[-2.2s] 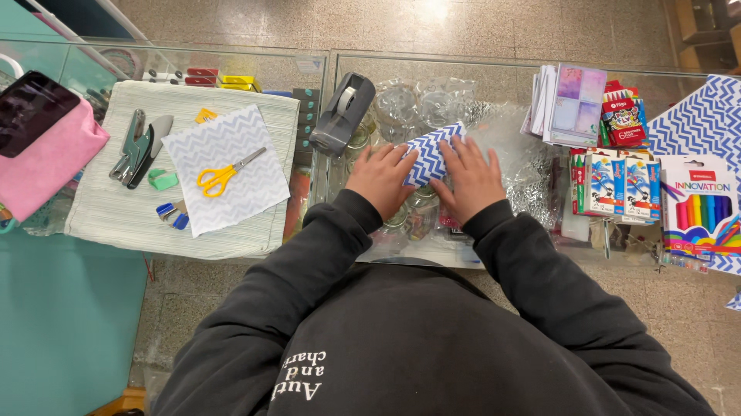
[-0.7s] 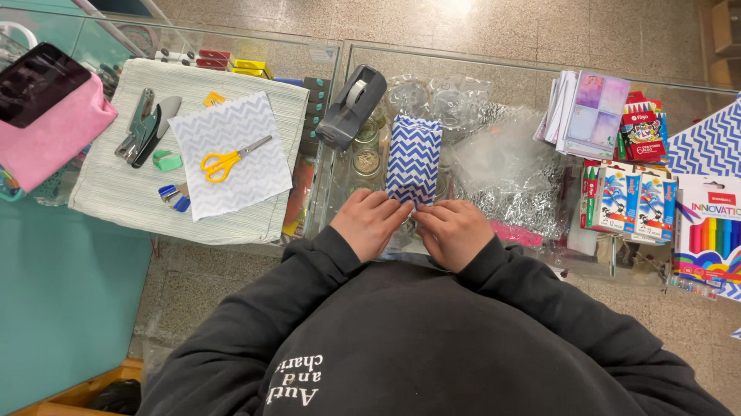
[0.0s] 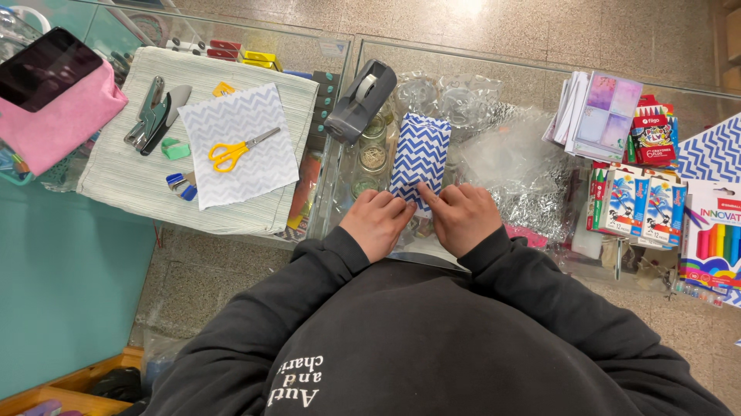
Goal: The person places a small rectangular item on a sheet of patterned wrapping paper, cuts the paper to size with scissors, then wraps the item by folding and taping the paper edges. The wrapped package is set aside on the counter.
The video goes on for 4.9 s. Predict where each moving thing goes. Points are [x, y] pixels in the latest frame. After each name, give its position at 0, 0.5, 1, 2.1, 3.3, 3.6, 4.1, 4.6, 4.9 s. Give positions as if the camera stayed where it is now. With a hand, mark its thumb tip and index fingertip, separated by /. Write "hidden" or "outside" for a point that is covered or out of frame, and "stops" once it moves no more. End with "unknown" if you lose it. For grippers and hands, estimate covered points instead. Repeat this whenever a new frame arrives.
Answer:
left hand: [408, 218]/[411, 207] [385, 208]/[385, 199] [394, 206]/[397, 203] [401, 200]/[388, 204] [394, 194]/[393, 201] [393, 196]/[388, 206] [387, 202]/[392, 204] [388, 195]/[388, 205] [389, 212]/[383, 216]
right hand: [436, 207]/[423, 185] [421, 219]/[409, 210] [416, 216]/[414, 198] [418, 216]/[410, 206] [417, 218]/[410, 208] [417, 216]/[410, 207] [415, 217]/[410, 208] [416, 218]/[410, 208] [422, 215]/[411, 205]

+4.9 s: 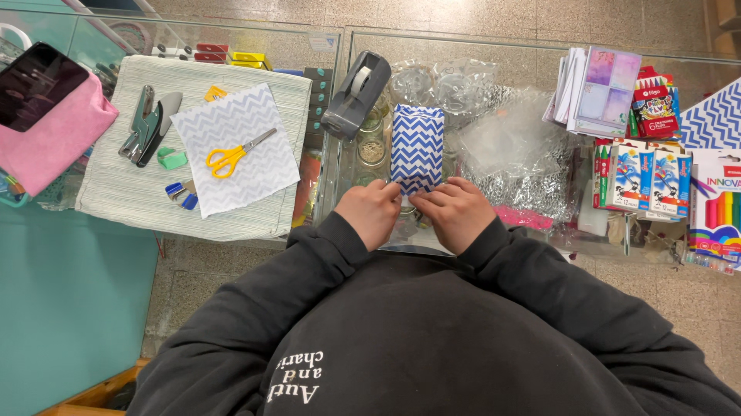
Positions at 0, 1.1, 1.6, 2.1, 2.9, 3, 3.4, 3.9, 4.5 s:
left hand: [393, 206]/[388, 211] [390, 216]/[397, 199] [390, 218]/[396, 199] [389, 209]/[397, 198] [394, 210]/[396, 205] [394, 208]/[394, 204] [402, 207]/[390, 209] [399, 201]/[390, 209] [399, 200]/[390, 199]
right hand: [427, 207]/[415, 198] [429, 203]/[424, 205] [425, 195]/[421, 193] [430, 208]/[432, 206] [432, 202]/[438, 201] [433, 202]/[439, 201] [432, 197]/[442, 197] [429, 209]/[432, 200] [427, 198]/[435, 197]

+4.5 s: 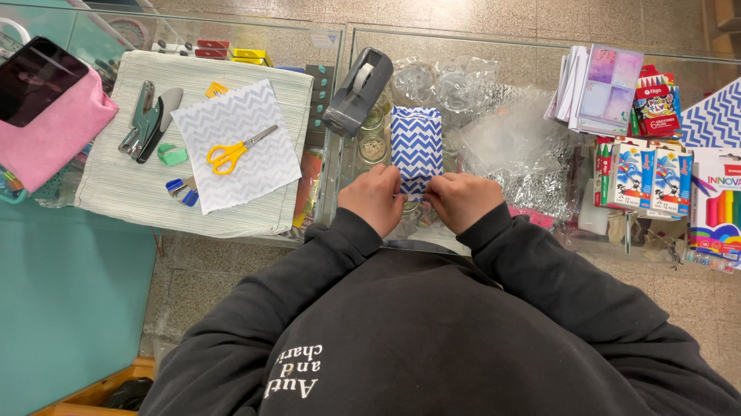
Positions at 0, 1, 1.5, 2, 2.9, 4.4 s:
left hand: [402, 196]/[393, 195] [410, 186]/[396, 181] [405, 183]/[391, 181] [407, 186]/[391, 182] [338, 109]/[337, 111] [417, 180]/[414, 179]
right hand: [430, 194]/[438, 193] [421, 217]/[419, 189] stops

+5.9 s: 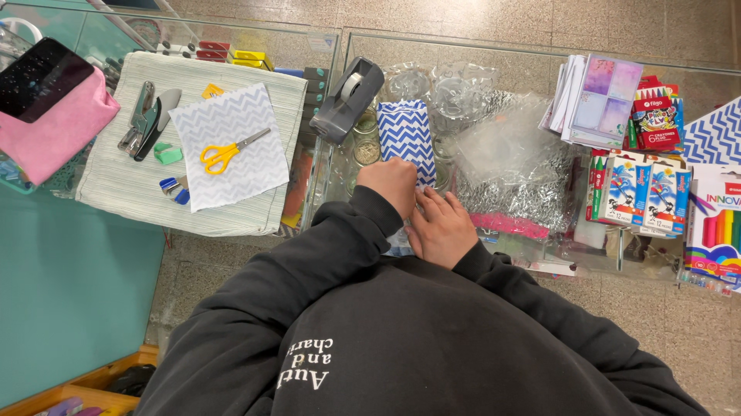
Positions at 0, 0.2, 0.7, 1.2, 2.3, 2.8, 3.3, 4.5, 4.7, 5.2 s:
blue and white chevron wrapped package: [406, 143] [408, 143] [407, 146] [403, 148] [412, 163] [436, 136] [403, 98] [349, 62] [321, 41] [321, 57]
dark gray tape dispenser: [347, 101] [347, 101] [347, 101] [347, 101] [347, 101] [350, 97] [333, 117] [293, 153] [272, 156] [255, 158]
left hand: [407, 185]/[403, 182] [402, 182]/[396, 179] [389, 183]/[384, 182] [379, 165]/[372, 148] [398, 181]/[403, 176] [355, 136]/[320, 73] [334, 150]/[277, 87] [279, 183]/[229, 150] [257, 189]/[206, 155] [243, 188]/[189, 152]
right hand: [407, 227]/[409, 205] [406, 228]/[407, 205] [407, 227]/[402, 196] [429, 187]/[426, 162] [481, 153]/[439, 165] [449, 162]/[442, 156] [411, 112]/[421, 113] [359, 83]/[368, 84] [343, 67]/[350, 61] [351, 91]/[349, 91]

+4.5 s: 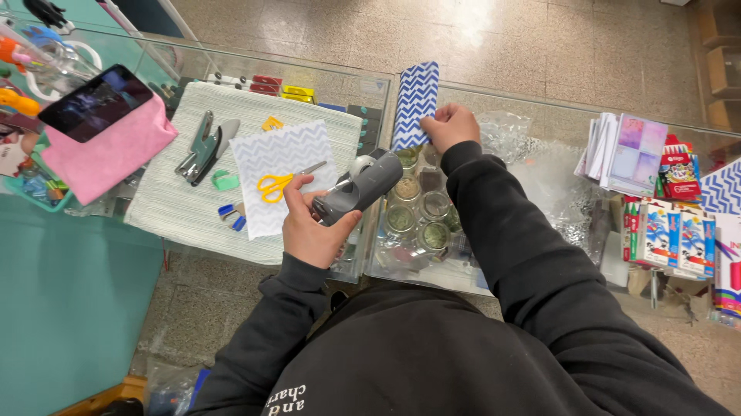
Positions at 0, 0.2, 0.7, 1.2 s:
blue and white chevron wrapped package: [416, 106] [396, 87] [386, 99] [392, 100]
dark gray tape dispenser: [360, 186] [340, 188] [324, 189] [349, 174]
left hand: [356, 215]/[309, 181] [335, 220]/[288, 185] [320, 218]/[272, 182] [356, 205]/[312, 162]
right hand: [422, 125]/[429, 126] [413, 111]/[418, 105] [410, 131]/[408, 131] [430, 183]/[422, 167]

